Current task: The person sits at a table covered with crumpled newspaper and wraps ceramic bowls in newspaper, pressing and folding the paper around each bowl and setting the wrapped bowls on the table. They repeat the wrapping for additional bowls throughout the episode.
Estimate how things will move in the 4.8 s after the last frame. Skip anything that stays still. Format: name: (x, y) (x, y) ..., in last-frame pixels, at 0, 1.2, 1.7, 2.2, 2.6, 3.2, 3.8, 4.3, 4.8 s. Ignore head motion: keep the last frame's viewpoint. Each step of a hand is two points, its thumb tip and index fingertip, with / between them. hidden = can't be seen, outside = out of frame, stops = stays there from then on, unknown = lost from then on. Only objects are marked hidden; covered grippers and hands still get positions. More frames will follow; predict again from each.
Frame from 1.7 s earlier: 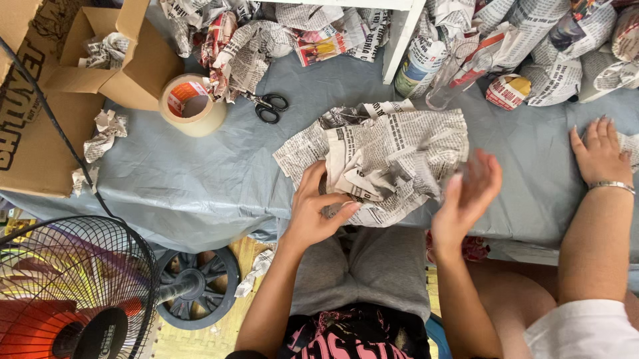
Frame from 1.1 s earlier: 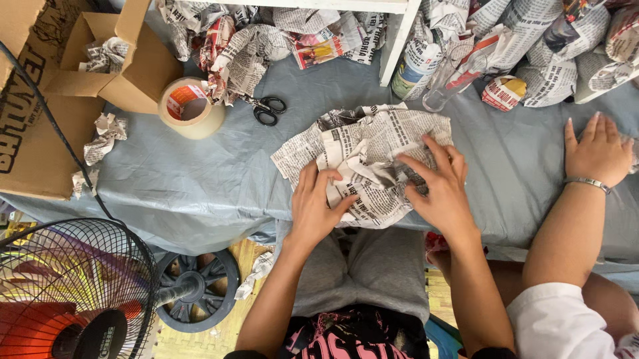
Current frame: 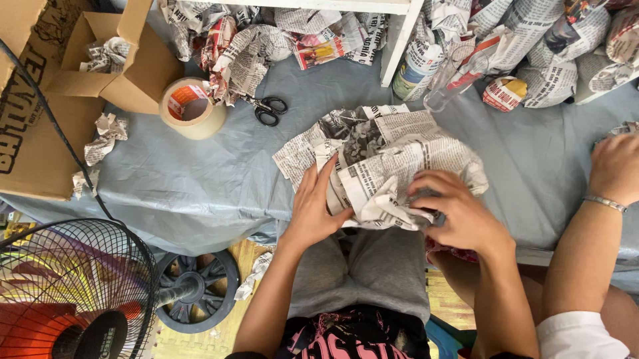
large black-and-white newspaper sheet: (377, 168) (379, 177) (378, 178) (379, 175) (381, 177) (379, 179) (367, 177) (364, 174) (387, 177)
clear drinking glass: (443, 88) (443, 88) (443, 88) (443, 88) (443, 88) (443, 88) (443, 88) (451, 91) (366, 185)
left hand: (350, 211)/(334, 155) (356, 224)/(353, 180) (334, 223)/(361, 214) (332, 223)/(348, 211) (334, 226)/(344, 211) (329, 219)/(353, 206) (346, 229)/(370, 224) (351, 236)/(363, 230) (344, 233)/(356, 228)
right hand: (430, 230)/(416, 210) (405, 249)/(401, 206) (381, 256)/(363, 213) (390, 267)/(379, 217) (362, 236)/(376, 205) (389, 270)/(374, 218) (433, 92)/(485, 72) (442, 77)/(477, 64) (354, 200)/(369, 168)

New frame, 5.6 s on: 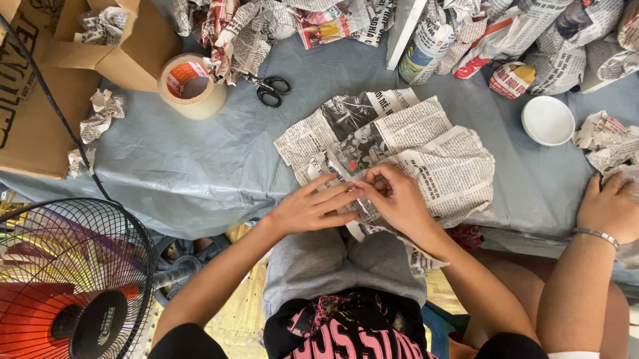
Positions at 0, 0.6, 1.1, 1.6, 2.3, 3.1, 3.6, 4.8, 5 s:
large black-and-white newspaper sheet: (387, 165) (386, 164) (388, 163) (390, 153) (370, 157) (363, 154) (363, 156) (365, 160) (359, 166)
left hand: (337, 209)/(354, 211) (330, 204)/(346, 202) (345, 206)/(372, 184) (392, 190)/(366, 180) (358, 160)/(368, 146) (365, 174)/(349, 166) (365, 158)/(353, 155) (358, 189)/(354, 189) (338, 199)/(331, 180)
right hand: (359, 185)/(367, 181) (363, 181)/(369, 180) (369, 200)/(370, 175) (400, 217)/(409, 185) (359, 200)/(372, 172) (362, 192)/(374, 163) (367, 196)/(377, 169) (374, 190)/(387, 164) (367, 197)/(382, 173)

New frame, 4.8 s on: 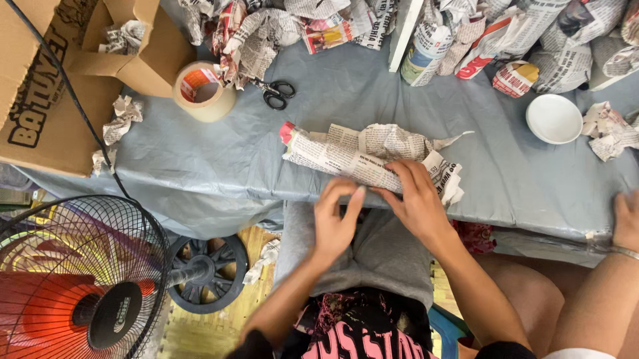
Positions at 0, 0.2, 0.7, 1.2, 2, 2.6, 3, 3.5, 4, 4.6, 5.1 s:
large black-and-white newspaper sheet: (369, 162) (364, 168) (330, 192) (318, 186) (335, 186) (365, 203) (369, 215) (375, 230) (376, 239) (368, 241) (363, 235)
left hand: (362, 189)/(359, 190) (343, 199)/(337, 182) (345, 208)/(339, 190) (338, 199)/(331, 180) (369, 226)/(365, 203) (386, 262)/(370, 206) (392, 282)/(378, 215) (389, 284)/(364, 205) (375, 273)/(373, 218) (371, 267)/(369, 215) (371, 258)/(366, 203)
right hand: (379, 191)/(391, 165) (372, 197)/(386, 174) (346, 230)/(364, 207) (347, 237)/(362, 218) (381, 218)/(378, 213) (412, 229)/(400, 185) (391, 240)/(410, 197) (359, 258)/(383, 235) (361, 262)/(398, 227) (354, 255)/(374, 244) (363, 253)/(367, 237)

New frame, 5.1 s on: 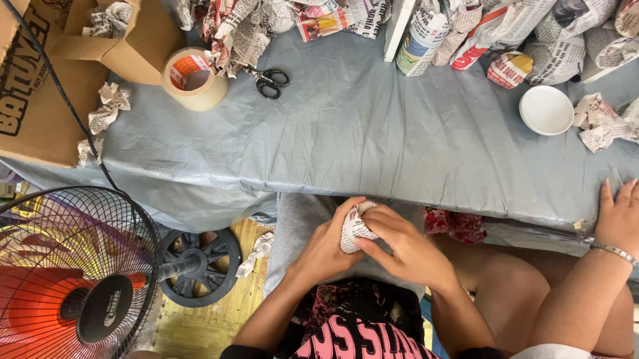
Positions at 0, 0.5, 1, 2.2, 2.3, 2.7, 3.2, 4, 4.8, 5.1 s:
large black-and-white newspaper sheet: (357, 226) (378, 196) (459, 115) (521, 46) (519, 47) (517, 55) (513, 54) (521, 50) stops
left hand: (366, 249)/(360, 195) (373, 211)/(376, 164) (437, 146)/(445, 90) (442, 120)/(442, 83) (444, 122)/(444, 84) (441, 121)/(441, 84) (440, 122)/(442, 86) (442, 126)/(444, 88) (434, 113)/(442, 87) (387, 107)/(391, 87)
right hand: (358, 244)/(361, 228) (374, 210)/(391, 186) (428, 138)/(452, 119) (498, 55)/(539, 41) (498, 55)/(545, 39) (489, 73)/(567, 58) (485, 84)/(551, 53) (511, 57)/(554, 43) (455, 94)/(465, 84) (407, 119)/(407, 109)

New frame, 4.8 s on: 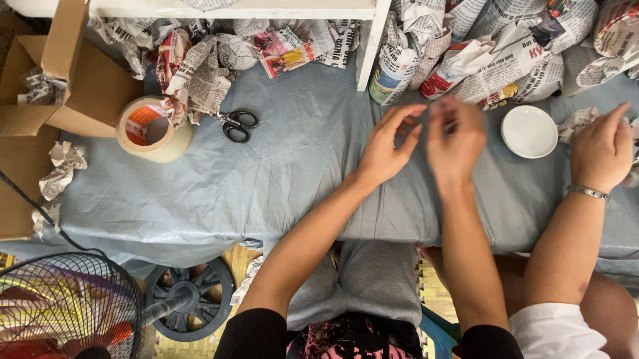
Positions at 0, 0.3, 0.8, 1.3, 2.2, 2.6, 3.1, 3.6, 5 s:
newspaper sheet with red print and color photos: (293, 52) (293, 52) (300, 46) (305, 75) (355, 139) (371, 153) (372, 134) (363, 116) (357, 102)
left hand: (415, 132)/(421, 107) (366, 130)/(368, 110) (302, 83)/(291, 57) (280, 92)/(270, 79) (324, 120)/(328, 128) (342, 161)/(351, 145) (349, 136)/(343, 112) (335, 126)/(300, 73) (363, 148)/(355, 115)
right hand: (436, 111)/(444, 101) (388, 140)/(387, 130) (339, 136)/(337, 123) (349, 132)/(355, 107) (377, 127)/(376, 118) (402, 108)/(405, 103) (435, 85)/(421, 90) (382, 157)/(385, 129) (408, 133)/(407, 119)

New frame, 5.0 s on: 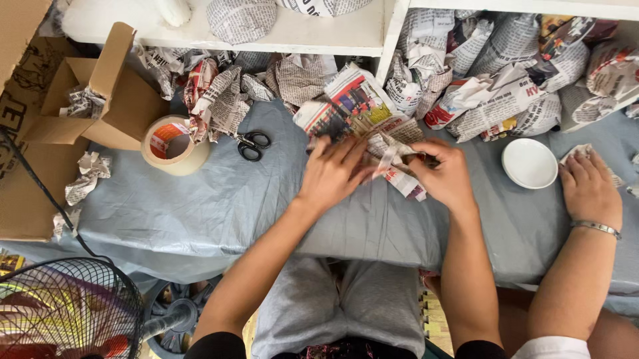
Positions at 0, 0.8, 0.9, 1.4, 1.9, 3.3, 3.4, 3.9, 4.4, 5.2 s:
newspaper sheet with red print and color photos: (364, 128) (390, 180) (389, 179) (373, 200) (377, 206) (378, 204) (377, 202) (374, 205) (375, 199) (363, 205)
crumpled newspaper piece with red markings: hidden hidden hidden hidden (476, 190) (493, 195) (500, 190) (329, 89) (301, 97) (301, 97)
crumpled newspaper piece with black text: hidden hidden hidden hidden (501, 175) (501, 175) (501, 175) (501, 175) (511, 163) (337, 155)
left hand: (369, 172)/(362, 141) (373, 268)/(373, 243) (374, 256)/(371, 244) (353, 236)/(352, 225) (348, 235)/(377, 201) (357, 231)/(373, 221) (357, 231)/(373, 221) (360, 232)/(367, 223) (359, 233)/(374, 220) (356, 235)/(375, 220)
right hand: (413, 160)/(412, 146) (406, 153)/(411, 143) (396, 162)/(403, 155) (379, 247)/(385, 238) (388, 245)/(390, 240) (485, 216)/(495, 194) (497, 212)/(505, 190) (338, 114)/(335, 83) (457, 158)/(527, 125) (369, 145)/(361, 127)

